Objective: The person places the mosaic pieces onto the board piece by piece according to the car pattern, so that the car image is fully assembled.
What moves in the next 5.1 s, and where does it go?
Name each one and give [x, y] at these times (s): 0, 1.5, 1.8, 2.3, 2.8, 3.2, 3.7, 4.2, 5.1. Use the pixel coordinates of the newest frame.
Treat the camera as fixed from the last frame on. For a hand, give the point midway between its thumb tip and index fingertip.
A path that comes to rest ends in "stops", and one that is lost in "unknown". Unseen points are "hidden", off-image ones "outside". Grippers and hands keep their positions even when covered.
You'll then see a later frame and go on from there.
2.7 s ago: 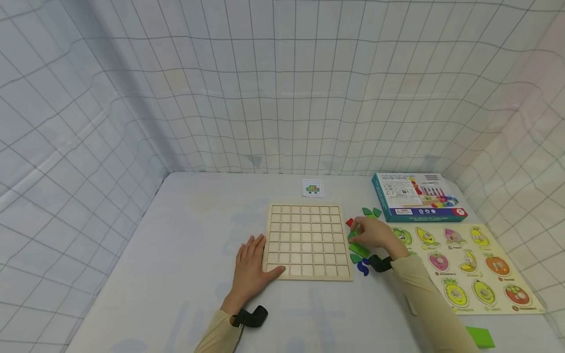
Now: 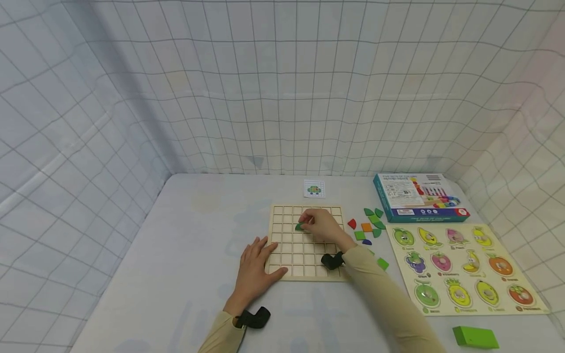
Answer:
light green square tile: [359, 235] [359, 235] [359, 235] [359, 235] [359, 235] [359, 235] [360, 234] [354, 228] [311, 226]
right hand: [292, 226] [290, 226] [293, 227] [329, 229] [351, 234] [350, 234] [351, 235] [343, 228] [303, 224]

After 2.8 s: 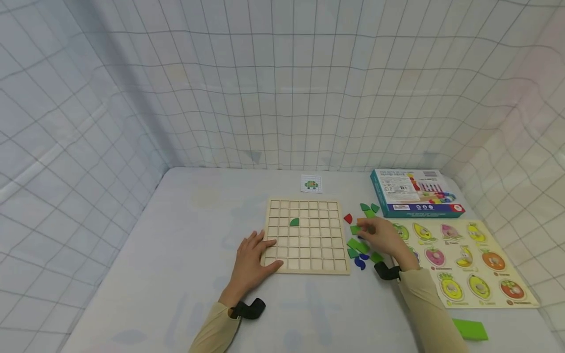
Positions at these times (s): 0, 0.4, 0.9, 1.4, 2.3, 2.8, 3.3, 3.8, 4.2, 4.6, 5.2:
light green square tile: [355, 230] [355, 230] [355, 229] [350, 223] [308, 221] stops
right hand: [347, 229] [346, 229] [347, 230] [339, 223] [300, 219] [297, 219] [296, 222] [297, 222] [301, 225] [326, 214] [352, 208]

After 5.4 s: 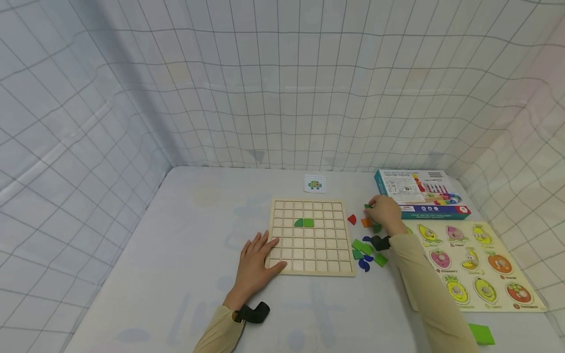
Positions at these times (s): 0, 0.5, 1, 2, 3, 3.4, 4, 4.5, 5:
dark green quarter-circle tile: [367, 206] [363, 207] [358, 209] [324, 216] [318, 223] stops
right hand: [359, 209] [355, 211] [351, 211] [316, 217] [310, 222] [310, 223] [317, 224] [353, 227] [354, 249]

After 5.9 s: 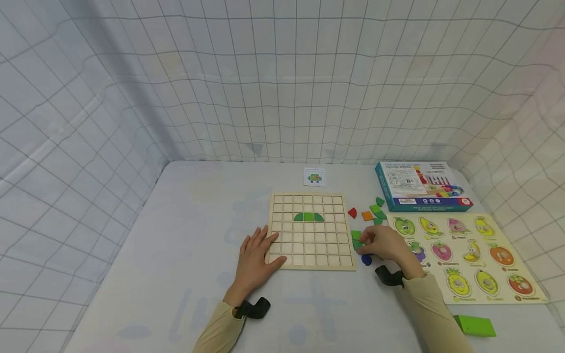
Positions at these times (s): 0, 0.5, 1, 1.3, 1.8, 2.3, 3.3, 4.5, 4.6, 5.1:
dark green quarter-circle tile: [357, 245] [356, 243] [358, 243] [360, 242] [357, 242] [337, 228] [289, 226] stops
right hand: [350, 248] [348, 246] [346, 245] [348, 246] [346, 245] [326, 232] [281, 223] [279, 226] [279, 226] [287, 228]

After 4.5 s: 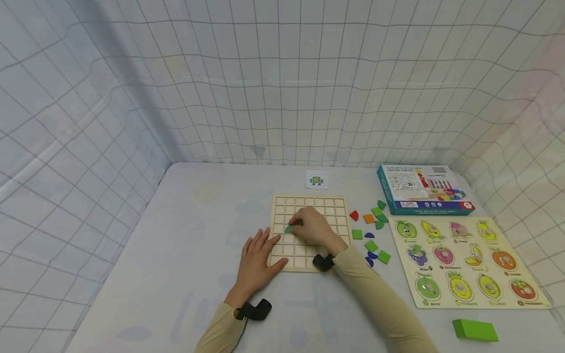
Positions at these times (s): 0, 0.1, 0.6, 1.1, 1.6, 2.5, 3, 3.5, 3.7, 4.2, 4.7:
light green square tile: [357, 234] [357, 234] [357, 234] [357, 234] [357, 234] [357, 235] [357, 234] [355, 230] [345, 231] [313, 231] [300, 228]
right hand: [280, 228] [281, 228] [289, 230] [330, 225] [347, 233] [348, 236] [348, 236] [344, 233] [334, 232] [304, 230] [293, 228]

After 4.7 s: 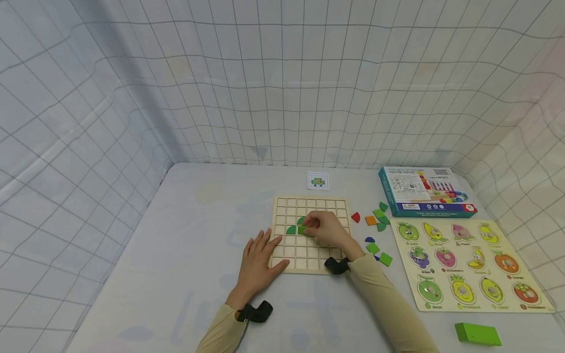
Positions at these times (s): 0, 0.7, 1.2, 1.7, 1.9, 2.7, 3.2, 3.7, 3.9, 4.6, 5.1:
orange square tile: [371, 221] [371, 221] [371, 221] [371, 221] [371, 221] [371, 220] [369, 223] [367, 226] [364, 227] [325, 226] [313, 229]
right hand: [295, 229] [294, 229] [294, 231] [309, 232] [325, 230] [358, 220] [356, 223] [354, 227] [352, 227] [313, 227] [305, 227]

